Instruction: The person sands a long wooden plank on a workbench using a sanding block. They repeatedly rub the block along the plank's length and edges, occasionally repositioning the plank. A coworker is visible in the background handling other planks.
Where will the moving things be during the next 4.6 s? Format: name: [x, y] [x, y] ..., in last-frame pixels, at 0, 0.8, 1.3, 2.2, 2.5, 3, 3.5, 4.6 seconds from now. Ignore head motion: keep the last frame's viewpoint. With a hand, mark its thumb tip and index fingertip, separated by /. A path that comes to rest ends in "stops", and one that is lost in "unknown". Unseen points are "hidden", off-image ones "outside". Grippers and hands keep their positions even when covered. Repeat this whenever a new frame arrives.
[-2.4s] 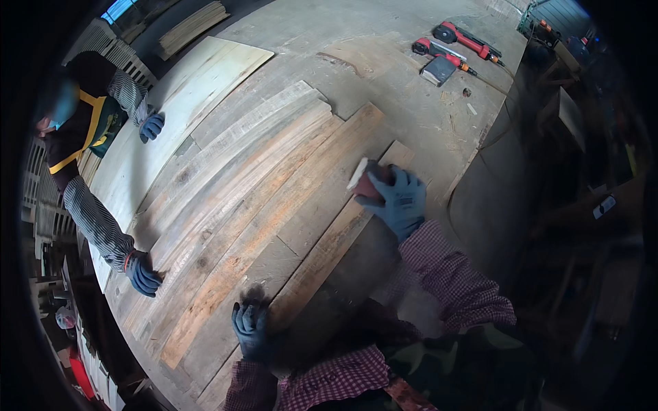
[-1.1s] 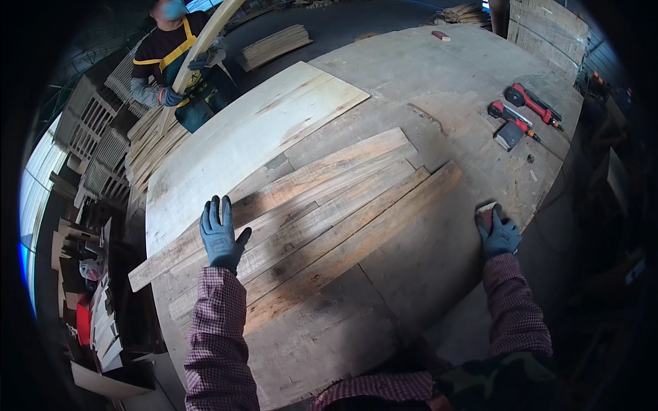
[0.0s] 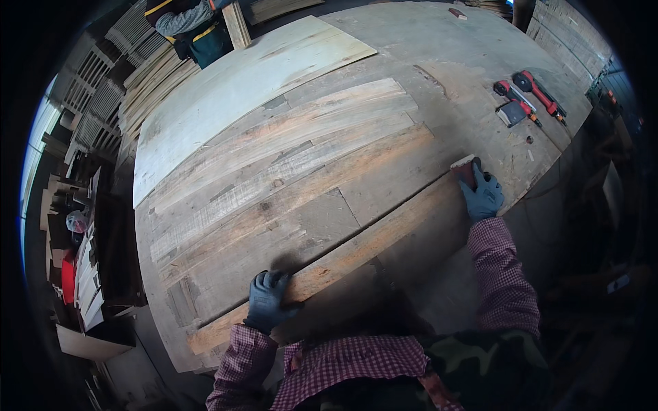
maroon sanding block: [467, 172] [465, 174] [322, 277] [299, 289] [315, 278] [191, 334] [312, 275] [192, 330]
long orange-brown wooden plank: [344, 259] [350, 266] [359, 258] [336, 271] [335, 264] [324, 277] [321, 271] [321, 279]
left hand: [300, 305]/[287, 272] [304, 308]/[280, 269] [303, 303]/[274, 266] [319, 309]/[281, 264] [364, 296]/[342, 252] [206, 317]/[175, 313] [352, 276]/[322, 242] [200, 305]/[177, 308]
right hand: [458, 182]/[476, 161] [457, 185]/[472, 163] [323, 294]/[316, 261] [301, 279]/[297, 258] [373, 218]/[375, 191] [381, 214]/[380, 189] [389, 208]/[387, 186] [390, 208]/[388, 185]

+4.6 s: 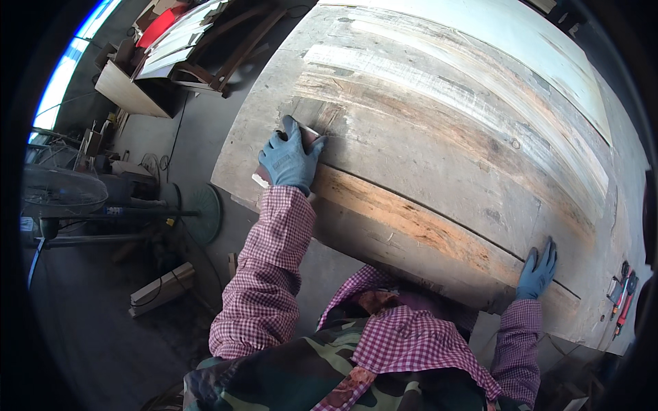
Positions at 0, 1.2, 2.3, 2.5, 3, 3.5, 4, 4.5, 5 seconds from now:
maroon sanding block: [288, 156] [421, 200] [267, 144] [304, 166] [367, 142] [350, 101] [322, 162] [309, 161] [466, 243]
long orange-brown wooden plank: [437, 231] [446, 235] [421, 229] [435, 239] [437, 225] [437, 230] [429, 219] [432, 220] [436, 218]
left hand: [328, 142]/[293, 121] [453, 228]/[455, 179] [302, 130]/[274, 114] [374, 180]/[373, 167] [350, 142]/[330, 105] [360, 125]/[345, 75] [341, 174]/[327, 136] [328, 171]/[312, 137] [484, 265]/[499, 230]
right hand: [536, 252]/[552, 239] [536, 256]/[553, 243] [499, 283]/[513, 275] [508, 282]/[518, 274] [507, 274]/[520, 265] [506, 275]/[518, 266] [509, 270]/[520, 263] stops

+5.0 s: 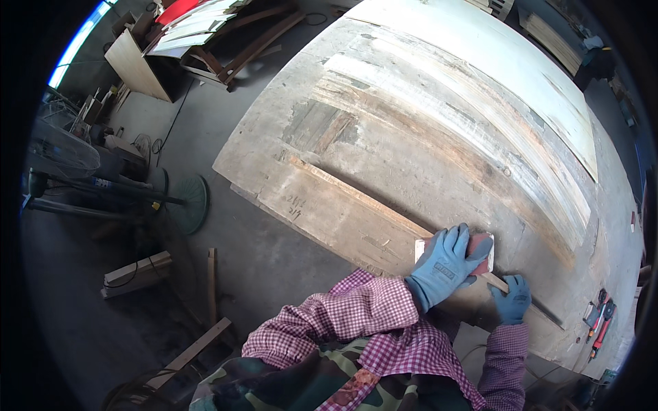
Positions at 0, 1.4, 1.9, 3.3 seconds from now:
maroon sanding block: [454, 254] [422, 214] [299, 149] [444, 176]
long orange-brown wooden plank: [424, 232] [438, 245] [428, 244] [433, 246]
left hand: [470, 276]/[486, 243] [441, 232]/[441, 197] [317, 150]/[301, 124] [385, 153]/[400, 117]

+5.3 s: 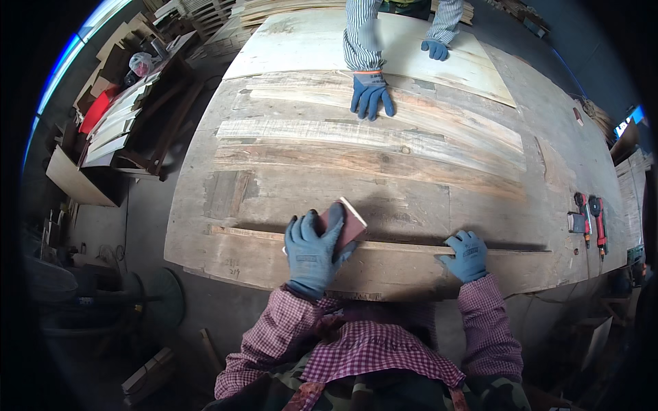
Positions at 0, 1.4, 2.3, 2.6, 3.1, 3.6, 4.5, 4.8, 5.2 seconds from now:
maroon sanding block: [331, 228] [376, 232] [410, 234] [290, 218] [352, 224] [239, 216] [215, 221] [321, 226] [236, 225]
long orange-brown wooden plank: [380, 247] [405, 250] [418, 250] [390, 248] [395, 247] [383, 249] [369, 247] [377, 246] [361, 244]
left hand: [343, 244]/[334, 211] [387, 248]/[388, 216] [412, 254]/[422, 220] [300, 236]/[288, 203] [359, 241]/[354, 210] [255, 230]/[234, 202] [234, 227]/[209, 207] [332, 238]/[322, 209] [258, 232]/[234, 207]
right hand: [438, 258]/[446, 244] [429, 258]/[437, 244] [424, 256]/[431, 244] [426, 257]/[433, 244] [423, 257]/[432, 244] [425, 258]/[433, 245] [432, 259]/[440, 245] [435, 257]/[443, 243] [444, 255]/[450, 246]

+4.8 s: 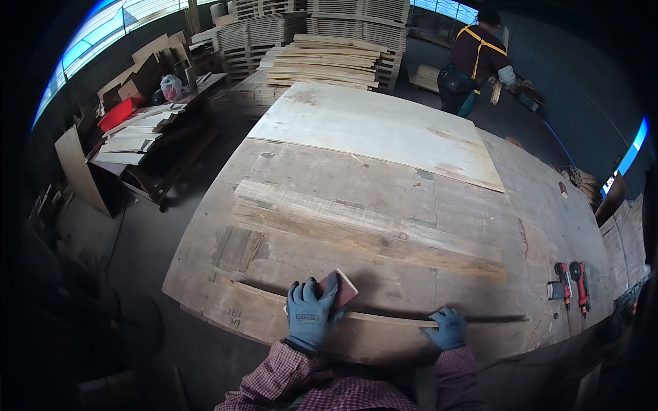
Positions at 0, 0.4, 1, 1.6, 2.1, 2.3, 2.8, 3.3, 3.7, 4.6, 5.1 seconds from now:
maroon sanding block: [327, 295] [250, 279] [379, 317] [366, 314] [396, 321] [373, 326] [406, 317] [357, 315] [463, 327] [519, 323] [431, 320]
long orange-brown wooden plank: [370, 319] [356, 316] [363, 314] [377, 321] [395, 320] [395, 324] [389, 323] [383, 321] [374, 320] [414, 324] [394, 320]
left hand: [336, 307]/[332, 281] [269, 290]/[252, 263] [389, 331]/[391, 297] [375, 330]/[378, 301] [399, 343]/[394, 293] [351, 330]/[352, 285] [293, 308]/[291, 295] [296, 309]/[296, 296] [302, 312]/[299, 299] [290, 305]/[289, 292] [289, 303]/[285, 290]
right hand: [423, 331]/[431, 320] [431, 330]/[437, 322] [432, 329]/[439, 320] [424, 330]/[431, 320] [382, 343]/[384, 310] [372, 340]/[370, 307] [399, 334]/[417, 304] [352, 334]/[363, 300] [448, 341]/[467, 317] [505, 326]/[523, 316] [418, 334]/[443, 312]

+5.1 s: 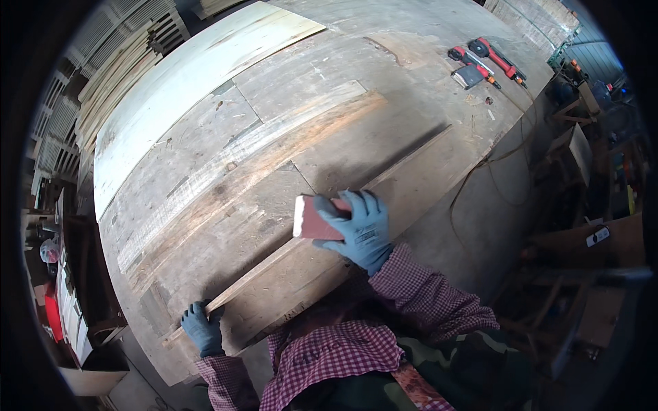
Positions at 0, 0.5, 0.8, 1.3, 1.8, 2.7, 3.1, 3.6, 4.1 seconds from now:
maroon sanding block: [324, 218] [342, 190] [364, 170] [379, 182] [441, 154] [430, 142] [368, 178] [444, 145] [430, 140]
long orange-brown wooden plank: [314, 231] [318, 222] [335, 209] [338, 226] [328, 239] [325, 233] [338, 226] [340, 237] [343, 237]
left hand: [219, 307]/[206, 301] [244, 291]/[228, 282] [255, 281]/[240, 274] [257, 292]/[251, 279] [261, 291]/[258, 277] [266, 285]/[254, 273] [269, 298]/[252, 278] [295, 296]/[264, 270] [292, 295]/[259, 269]
right hand: [326, 240]/[325, 201] [334, 210]/[347, 170] [359, 190]/[371, 151] [374, 204]/[382, 169] [426, 169]/[445, 145] [417, 159]/[436, 134] [366, 203]/[374, 168] [429, 154]/[451, 136] [420, 154]/[440, 133]

